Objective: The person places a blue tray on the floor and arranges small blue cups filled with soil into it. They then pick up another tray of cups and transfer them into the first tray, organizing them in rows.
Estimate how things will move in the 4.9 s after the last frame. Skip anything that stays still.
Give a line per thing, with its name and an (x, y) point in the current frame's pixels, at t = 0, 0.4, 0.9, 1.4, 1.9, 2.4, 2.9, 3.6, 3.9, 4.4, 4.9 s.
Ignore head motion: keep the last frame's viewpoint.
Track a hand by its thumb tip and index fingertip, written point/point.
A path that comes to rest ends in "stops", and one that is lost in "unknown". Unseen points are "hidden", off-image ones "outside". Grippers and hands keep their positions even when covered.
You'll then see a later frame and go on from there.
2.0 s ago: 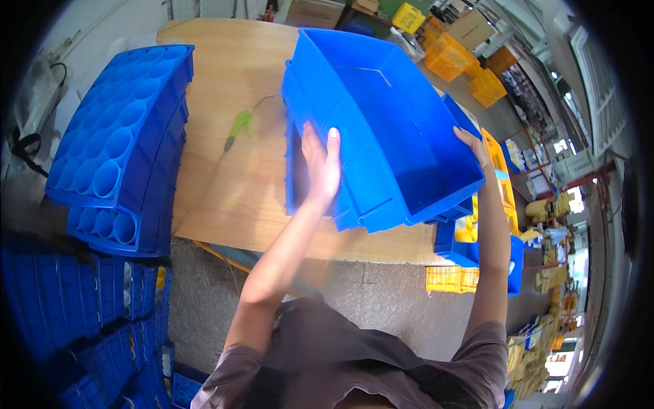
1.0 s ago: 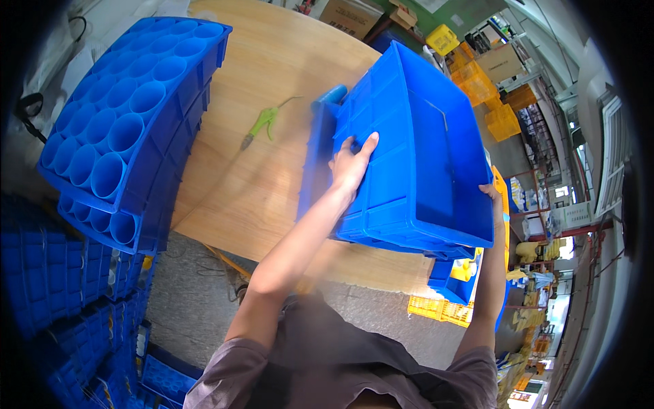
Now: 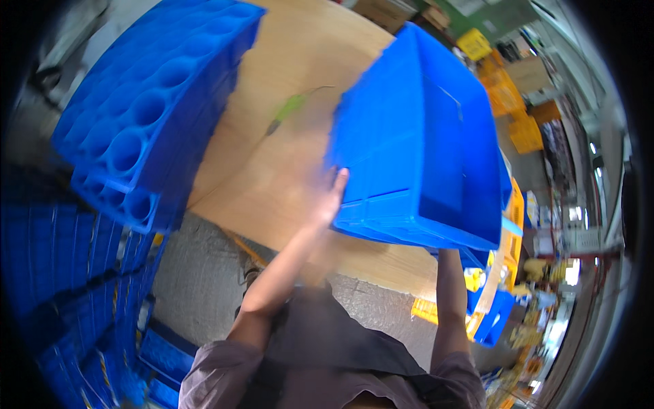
empty blue plastic bin: (414, 148) (356, 225) (335, 312) (335, 312) hidden hidden hidden hidden hidden hidden hidden
bunch of filled blue cups: hidden hidden hidden hidden hidden (135, 384) (135, 384) (141, 385) (163, 396) (152, 355) (152, 352)
bunch of filled blue cups: hidden hidden hidden hidden hidden (125, 390) (125, 390) (126, 384) (146, 376) (153, 337) (155, 331)
left hand: (342, 168)/(335, 163) (291, 184)/(287, 180) (247, 373)/(248, 370) outside outside (179, 406)/(180, 405) (136, 377)/(134, 379) (142, 383)/(139, 382) (167, 396)/(164, 393) (156, 354)/(155, 352) (156, 352)/(150, 348)
right hand: (467, 188)/(456, 183) (437, 181)/(430, 175) (308, 301)/(306, 297) outside (163, 397)/(164, 394) (153, 381)/(152, 378) (124, 365)/(122, 367) (127, 371)/(126, 373) (153, 368)/(152, 368) (161, 334)/(158, 331) (163, 332)/(158, 328)

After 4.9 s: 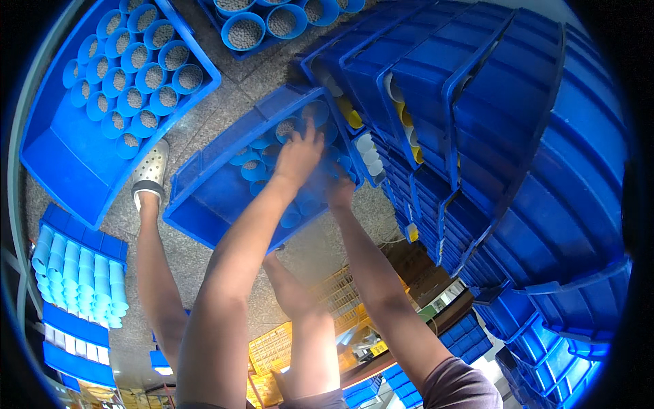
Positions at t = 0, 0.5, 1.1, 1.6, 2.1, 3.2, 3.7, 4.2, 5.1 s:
bunch of filled blue cups: hidden outside outside (168, 19) (245, 193) (257, 165) stops
bunch of filled blue cups: hidden outside outside (328, 56) (295, 205) (291, 194) stops
left hand: (306, 150)/(318, 134) outside outside (162, 53)/(185, 13) (248, 208)/(253, 200) (171, 144)/(169, 130) unknown
right hand: (326, 178)/(332, 165) outside outside (341, 100)/(327, 59) (288, 213)/(292, 202) (293, 94)/(294, 84) unknown

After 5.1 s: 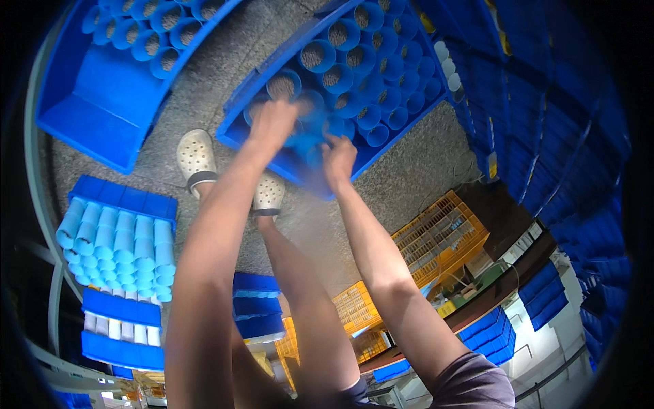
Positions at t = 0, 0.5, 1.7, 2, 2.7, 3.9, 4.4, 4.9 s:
bunch of filled blue cups: (325, 138) (343, 124) (343, 124) (343, 124) (343, 124) (343, 124) hidden hidden
pair of filled blue cups: hidden hidden hidden hidden (319, 219) (341, 157) (329, 202) hidden
bunch of filled blue cups: hidden hidden hidden hidden (339, 149) (330, 138) hidden hidden
left hand: (284, 117)/(294, 108) (300, 160)/(305, 148) unknown
right hand: (322, 145)/(327, 132) (328, 140)/(339, 127) unknown

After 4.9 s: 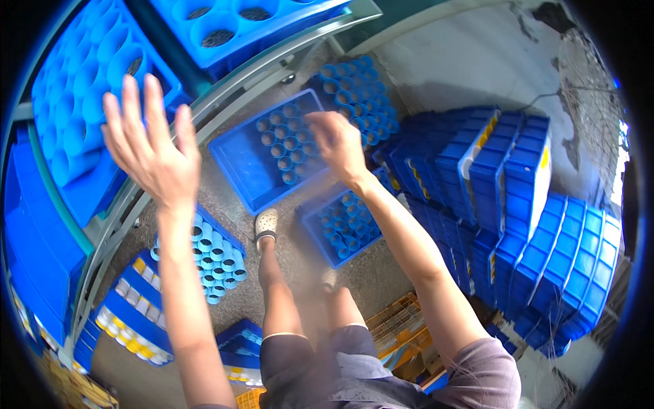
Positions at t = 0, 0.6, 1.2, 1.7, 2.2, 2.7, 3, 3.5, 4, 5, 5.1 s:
bunch of filled blue cups: hidden hidden (366, 119) (358, 139) (339, 183) (328, 219) (328, 211) (326, 215) (322, 223) (312, 221) (311, 219)
bunch of filled blue cups: hidden hidden (381, 129) (379, 161) (375, 199) (344, 239) (337, 241) stops
left hand: (180, 106)/(154, 79) (136, 78)/(129, 54) (360, 143)/(360, 128) (362, 132)/(362, 131) (336, 192)/(344, 186) (328, 222)/(331, 221) (328, 213)/(334, 210) (323, 220)/(323, 215) (317, 227)/(315, 226) (311, 220)/(310, 221) (310, 219)/(309, 220)
right hand: (315, 128)/(310, 115) (363, 223)/(365, 220) (387, 141)/(383, 131) (385, 126)/(381, 122) (379, 214)/(378, 202) (340, 242)/(343, 236) (334, 240)/(341, 232) (337, 250)/(342, 250) (331, 238)/(332, 244) (335, 243)/(336, 248) (333, 244)/(335, 247)

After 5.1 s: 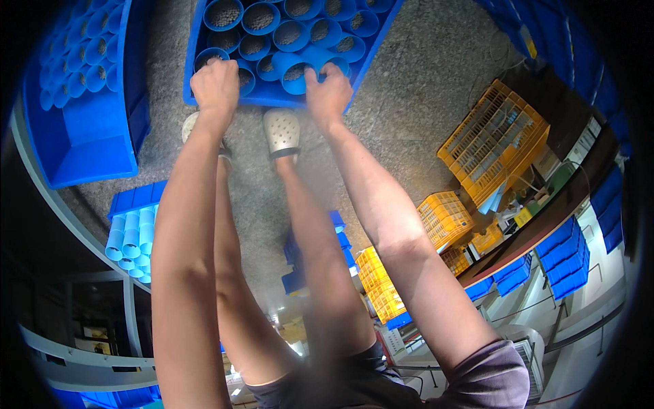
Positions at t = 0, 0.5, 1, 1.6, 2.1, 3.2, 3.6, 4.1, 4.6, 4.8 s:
bunch of filled blue cups: (311, 71) (306, 81) (308, 89) (309, 77) (309, 80) (296, 77) (298, 69) (294, 78) stops
single filled blue cup: hidden hidden hidden hidden (345, 70) (349, 73) (346, 90) (324, 85) (324, 82) hidden
left hand: (224, 72)/(225, 74) (262, 88)/(255, 83) (269, 47)/(256, 48) (302, 96)/(298, 88) (315, 104)/(299, 88) (306, 92)/(300, 77) (303, 73)/(322, 59) (277, 70)/(284, 46) (244, 45)/(243, 17) (245, 34)/(236, 22)
right hand: (307, 72)/(317, 75) (308, 85)/(321, 94) (309, 96)/(321, 108) (323, 88)/(328, 85) (331, 82)/(339, 86) (338, 85)/(344, 81) (338, 99)/(346, 105) (314, 93)/(320, 100) (343, 65)/(347, 57) (314, 38)/(324, 41)

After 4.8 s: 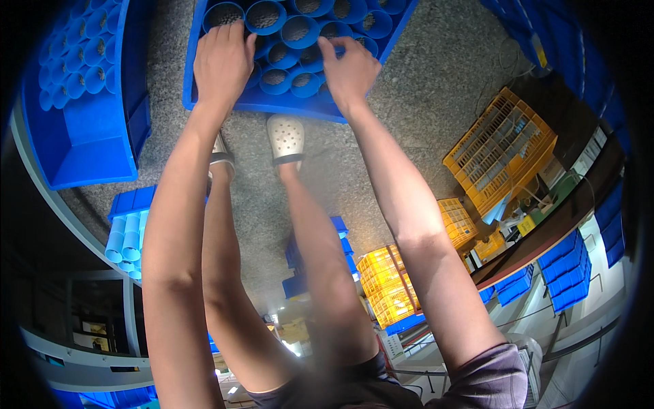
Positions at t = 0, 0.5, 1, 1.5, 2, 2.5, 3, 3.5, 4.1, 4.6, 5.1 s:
pair of filled blue cups: (244, 19) (233, 51) (226, 85) stops
bunch of filled blue cups: (335, 37) (330, 48) (301, 91) stops
pair of filled blue cups: hidden hidden hidden hidden hidden hidden hidden hidden hidden (375, 210) (372, 136)
left hand: (248, 37)/(239, 23) (230, 58)/(221, 63) (229, 91)/(220, 97) (239, 91)/(229, 87) (245, 130)/(241, 124) (250, 239)/(236, 228) unknown
right hand: (321, 42)/(331, 45) (330, 51)/(340, 58) (297, 95)/(316, 104) (331, 83)/(341, 84) (356, 90)/(366, 92) (336, 129)/(339, 119) unknown

